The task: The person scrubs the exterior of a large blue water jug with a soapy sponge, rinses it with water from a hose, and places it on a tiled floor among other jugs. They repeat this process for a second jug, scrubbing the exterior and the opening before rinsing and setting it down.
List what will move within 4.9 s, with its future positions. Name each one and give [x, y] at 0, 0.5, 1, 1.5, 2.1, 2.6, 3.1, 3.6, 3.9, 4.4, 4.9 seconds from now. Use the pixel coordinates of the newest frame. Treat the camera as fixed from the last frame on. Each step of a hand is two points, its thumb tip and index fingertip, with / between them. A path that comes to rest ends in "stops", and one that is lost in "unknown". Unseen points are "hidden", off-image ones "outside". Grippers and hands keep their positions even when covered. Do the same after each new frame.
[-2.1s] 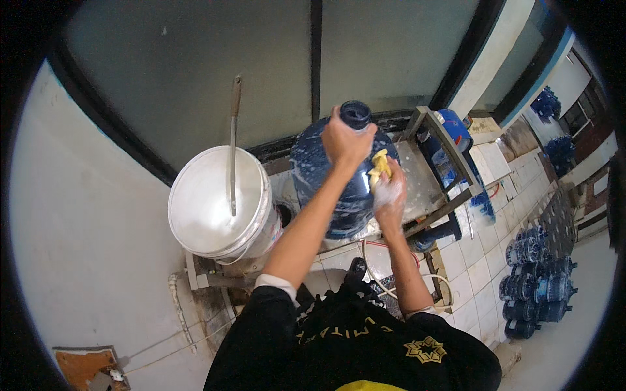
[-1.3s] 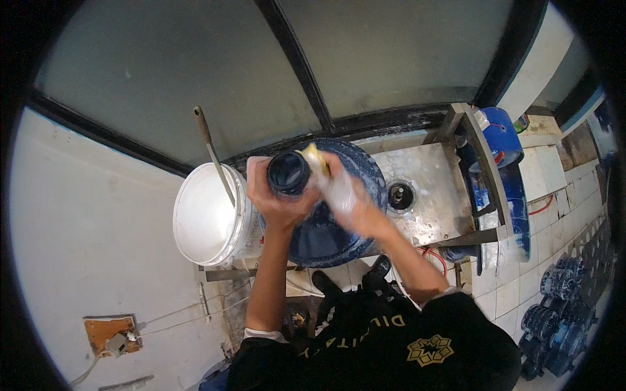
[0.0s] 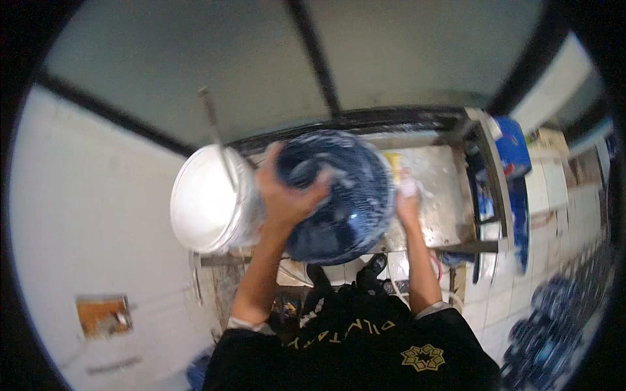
large blue water jug: [331, 197] [297, 210] [297, 210] [297, 210] [297, 210] [316, 207] [321, 206] [325, 205] [314, 198] [312, 190] [310, 188]
yellow sponge: [393, 164] [210, 222] [229, 220] stops
long metal-handled brush: [218, 142] [218, 142] [285, 127] [271, 157] [385, 277] [377, 251] [379, 250] [390, 258] [406, 198] [401, 229] [402, 247]
left hand: [323, 175]/[284, 149] [205, 237]/[193, 229] [180, 282]/[176, 280] [165, 253]/[160, 246] [324, 243]/[344, 199] [332, 150]/[315, 136] [325, 143]/[318, 141] [345, 156]/[342, 137] [320, 155]/[316, 142] [325, 156]/[323, 145] [329, 153]/[325, 141]
right hand: [401, 184]/[403, 168] [218, 217]/[220, 205] [262, 181]/[264, 174] [214, 191]/[215, 175] [339, 314]/[393, 283] [343, 240]/[381, 214] [348, 238]/[374, 212] [337, 245]/[366, 212] [364, 171]/[377, 147] [375, 202]/[366, 183] [372, 218]/[378, 199]

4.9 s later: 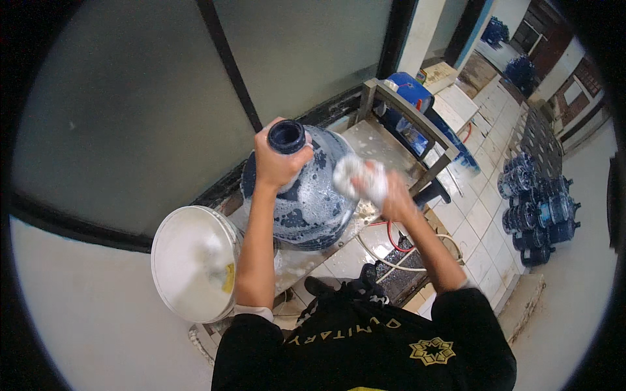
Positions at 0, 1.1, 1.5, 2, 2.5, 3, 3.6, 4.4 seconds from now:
long metal-handled brush: [386, 195] [371, 199] [377, 151] [376, 149] [373, 197] [380, 209] [372, 219] [398, 203]
left hand: [310, 144]/[302, 138] [302, 140]/[293, 137] [303, 138]/[297, 135] [303, 139]/[294, 136] [302, 139]/[292, 139] [303, 142]/[295, 139] [306, 173]/[270, 147] [315, 127]/[300, 117]
right hand: [356, 184]/[350, 170] [319, 203]/[325, 182] [325, 142]/[331, 126] [311, 128]/[319, 116] [321, 200]/[331, 181] [331, 201]/[342, 179] [334, 207]/[346, 187] [369, 190]/[377, 169]

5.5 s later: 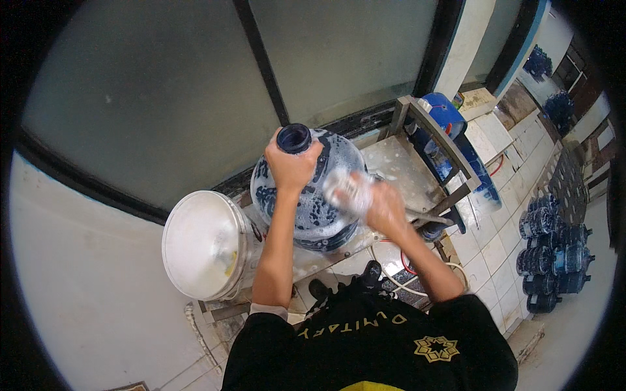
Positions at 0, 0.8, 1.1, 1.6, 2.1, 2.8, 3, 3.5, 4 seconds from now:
large blue water jug: [309, 188] [301, 187] [304, 185] [316, 194] [306, 191] [301, 188] [302, 191] [300, 198] [315, 195]
long metal-handled brush: [391, 208] [382, 207] [390, 174] [397, 178] [358, 164] [380, 207] [360, 167] [385, 212] [380, 212]
left hand: [311, 139]/[306, 139] [298, 136]/[292, 137] [299, 136]/[293, 136] [312, 158]/[310, 142] [304, 141]/[298, 137] [300, 155]/[286, 142] [306, 159]/[294, 141] [307, 154]/[310, 137] [328, 128]/[304, 120]
right hand: [341, 194]/[352, 178] [319, 191]/[329, 173] [328, 158]/[338, 143] [340, 160]/[332, 150] [311, 125]/[322, 124] [326, 144]/[325, 153] [326, 135]/[319, 122] [346, 158]/[348, 150] [351, 150]/[347, 125]

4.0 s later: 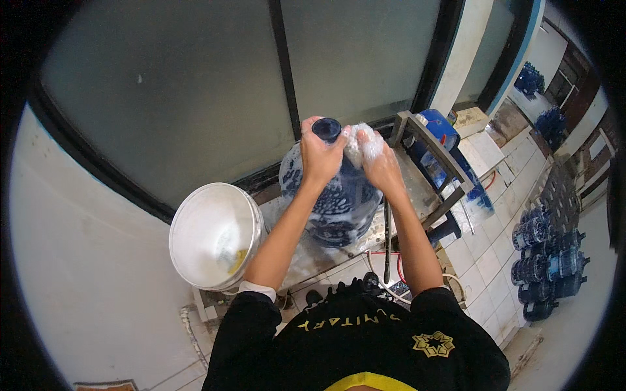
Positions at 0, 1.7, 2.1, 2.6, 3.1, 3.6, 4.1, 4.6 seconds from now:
yellow sponge: [238, 261] [238, 261] [238, 261] [238, 261] [238, 261] [238, 261] [227, 261] [214, 261]
long metal-handled brush: [386, 203] [352, 205] [384, 207] [283, 185] [255, 172] [203, 172] [194, 189] [194, 189]
left hand: [345, 128]/[324, 121] [340, 143]/[330, 137] [343, 135]/[337, 133] [223, 181]/[260, 150] [202, 215]/[202, 217] [200, 234]/[195, 229] [192, 228]/[188, 223] [178, 229]/[174, 225]
right hand: [362, 149]/[359, 128] [310, 204]/[309, 186] [371, 192]/[391, 182] [280, 192]/[275, 159] [201, 211]/[203, 180] [257, 243]/[253, 234] [259, 270]/[248, 267] [204, 266]/[208, 260]

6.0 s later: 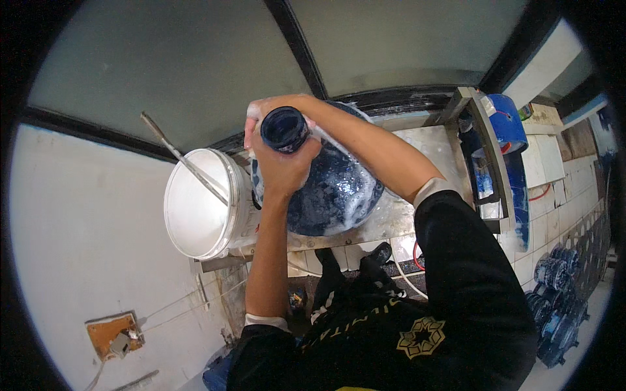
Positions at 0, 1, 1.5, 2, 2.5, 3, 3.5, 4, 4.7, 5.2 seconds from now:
large blue water jug: [318, 171] [329, 172] [336, 179] [318, 165] [324, 171] [328, 171] [329, 174] [330, 166] [338, 174] [339, 166]
yellow sponge: hidden hidden [261, 194] [372, 132] [255, 180] [314, 102] [366, 123] [307, 113] [269, 128] [371, 108]
left hand: [319, 133]/[310, 118] [329, 153]/[337, 125] [337, 154]/[350, 125] [339, 160]/[310, 121] [339, 186]/[287, 153] [346, 189]/[292, 144] [333, 188]/[272, 158] [325, 184]/[258, 155] [281, 181]/[265, 161] [285, 170]/[270, 153]
right hand: [264, 134]/[255, 134] [263, 179]/[261, 162] [279, 191]/[275, 165] [371, 137]/[370, 110] [271, 188]/[264, 190] [318, 97]/[316, 104] [364, 116]/[358, 115] [311, 138]/[290, 119] [266, 135]/[279, 122] [354, 107]/[359, 97]

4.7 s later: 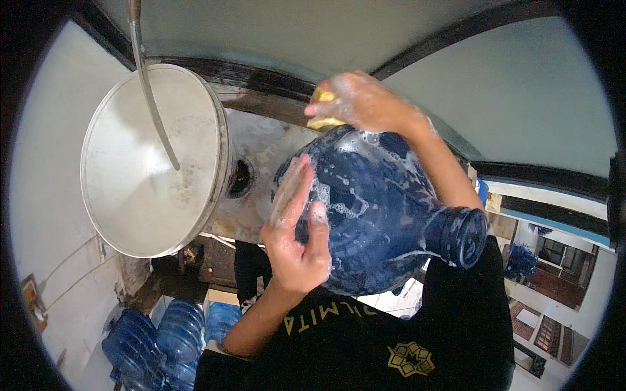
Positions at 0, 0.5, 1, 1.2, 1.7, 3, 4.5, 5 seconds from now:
large blue water jug: [367, 210] [380, 211] [374, 207] [373, 207] [363, 209] [375, 216] [341, 190] [397, 223]
yellow sponge: [326, 109] [443, 174] [436, 170] [440, 169] [428, 233] [422, 226] [419, 208] [428, 170]
left hand: [322, 207]/[310, 165] [338, 197]/[320, 155] [345, 195]/[319, 152] [342, 190]/[318, 150] [356, 153]/[340, 113] [394, 156]/[401, 140] [344, 137]/[354, 105] [406, 184]/[399, 131]
right hand: [310, 112]/[323, 99] [441, 170]/[440, 153] [423, 208]/[440, 189] [432, 205]/[446, 186] [426, 239]/[442, 219] [414, 236]/[437, 219] [412, 222]/[433, 201] [429, 180]/[432, 162]

